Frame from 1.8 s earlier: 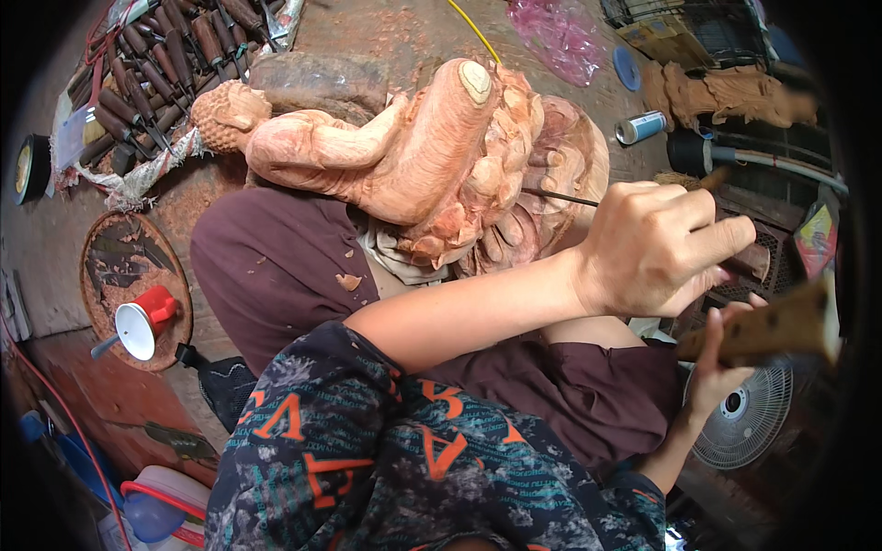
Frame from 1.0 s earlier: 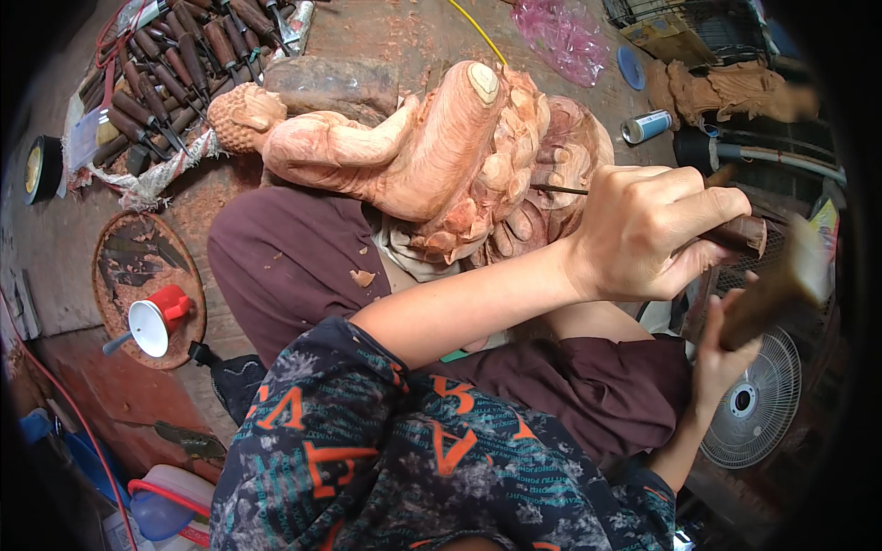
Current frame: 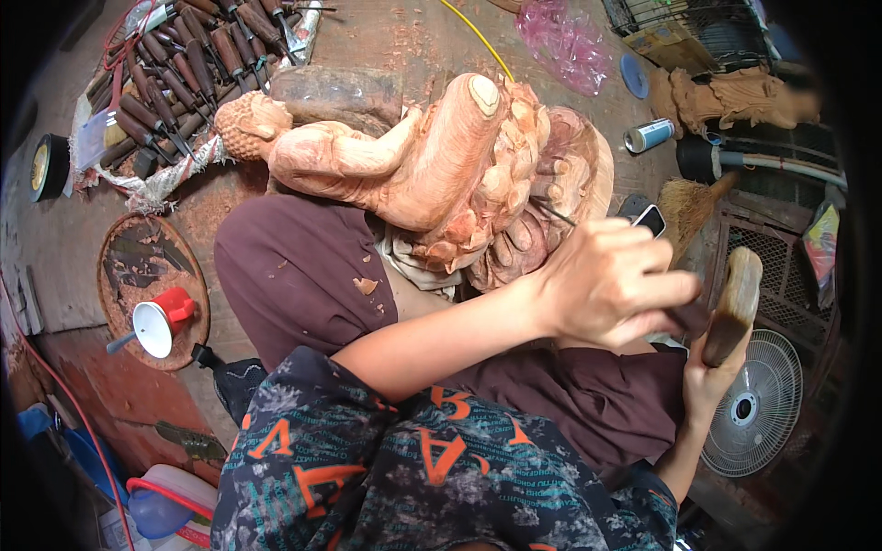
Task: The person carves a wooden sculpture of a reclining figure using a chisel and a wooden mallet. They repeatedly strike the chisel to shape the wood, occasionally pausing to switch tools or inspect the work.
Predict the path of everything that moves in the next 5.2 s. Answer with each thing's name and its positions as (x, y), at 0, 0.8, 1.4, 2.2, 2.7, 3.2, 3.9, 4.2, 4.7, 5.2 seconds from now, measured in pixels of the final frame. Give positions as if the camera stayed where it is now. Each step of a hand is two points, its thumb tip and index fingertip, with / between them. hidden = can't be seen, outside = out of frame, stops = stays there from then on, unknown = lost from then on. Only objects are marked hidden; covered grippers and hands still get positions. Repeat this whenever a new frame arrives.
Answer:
flat wooden mallet with holes: (729, 320) (739, 281) (709, 241) (690, 229) (677, 227) (674, 228) (705, 221) (780, 269) (776, 295) (735, 261)
thin-bladed chisel with wooden handle: (620, 269) (627, 319) hidden hidden hidden hidden hidden hidden hidden hidden
wide-bladed chisel with wooden handle: hidden hidden hidden hidden hidden hidden outside (712, 156) (693, 181) (691, 173)
left hand: (668, 334)/(685, 292) (660, 396)/(686, 353) (220, 27)/(214, 3) (160, 94)/(153, 100) (182, 73)/(165, 75) (162, 45)/(159, 47) unknown
right hand: (703, 320)/(732, 299) (682, 308)/(707, 266) (653, 296)/(675, 237) (642, 295)/(661, 229) (631, 296)/(647, 234) (630, 289)/(649, 233) (658, 283)/(682, 252) (717, 299)/(752, 252) (726, 294)/(753, 273) (719, 274)/(762, 247)

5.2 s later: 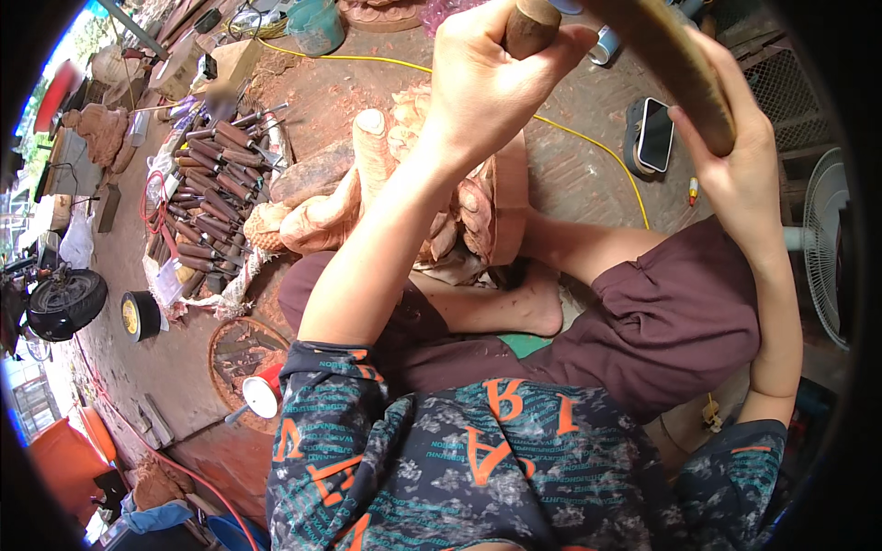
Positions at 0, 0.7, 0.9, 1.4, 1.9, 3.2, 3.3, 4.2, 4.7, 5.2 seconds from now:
flat wooden mallet with holes: (678, 72) (595, 78) (586, 73) (548, 64) (471, 66) (463, 231) (458, 247) (470, 219) (455, 243) (465, 325)
wide-bladed chisel with wooden handle: (521, 39) (438, 113) (419, 122) (372, 142) (385, 161) hidden hidden hidden hidden hidden
left hand: (577, 39)/(536, 57) (515, 78)/(493, 95) (495, 87)/(475, 111) (415, 113)/(417, 127) (425, 140)/(427, 122) (444, 163)/(432, 160) (440, 163)/(429, 161) (444, 166)/(436, 173) (450, 157)/(444, 169) (457, 177)/(452, 197)
right hand: (682, 102)/(684, 29) (682, 112)/(657, 34) (676, 126)/(657, 35) (679, 128)/(637, 34) (634, 124)/(595, 30) (598, 184)/(618, 63) (592, 198)/(609, 73) (605, 176)/(621, 63) (588, 197)/(571, 76) (602, 213)/(589, 111)

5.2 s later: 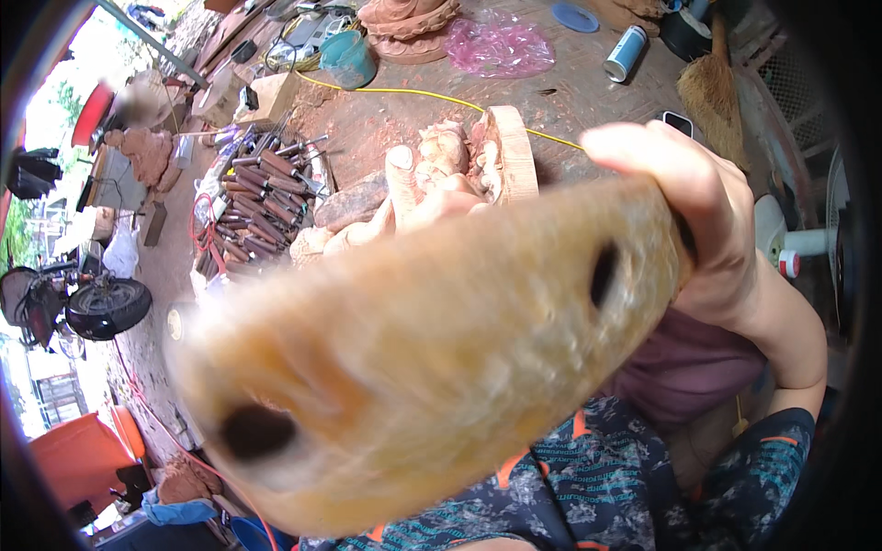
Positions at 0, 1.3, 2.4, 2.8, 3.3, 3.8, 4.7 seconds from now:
flat wooden mallet with holes: (469, 337) (599, 4) outside (675, 26) (702, 43) (674, 21) (740, 29)
wide-bladed chisel with wooden handle: hidden (421, 117) (541, 149) (550, 117) (559, 114) (558, 141) (543, 145)
left hand: (480, 210)/(477, 227) (455, 83)/(455, 111) (582, 117)/(533, 42) (610, 84)/(560, 33) (605, 72)/(575, 49) (628, 116)/(591, 76) (604, 133)/(564, 67)
right hand: (594, 241)/(563, 157) (609, 104)/(577, 36) (627, 86)/(602, 7) (633, 40)/outside (665, 64)/outside (664, 102)/(653, 29) (695, 109)/(699, 2)

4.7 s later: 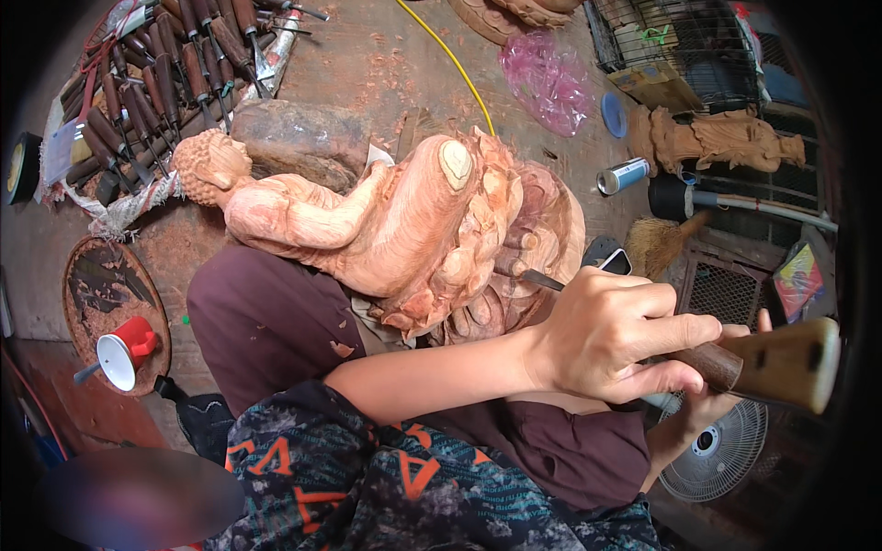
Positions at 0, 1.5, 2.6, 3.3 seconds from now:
flat wooden mallet with holes: (765, 365) (764, 352) (737, 267) (735, 281)
wide-bladed chisel with wooden handle: (631, 326) (632, 310) (625, 232) (623, 252)
left hand: (690, 394)/(710, 322) (680, 352)/(708, 303) (699, 234)/(677, 195) (691, 264)/(681, 218)
right hand: (701, 359)/(762, 316) (709, 340)/(765, 302) (696, 291)/(723, 259) (694, 311)/(731, 277)

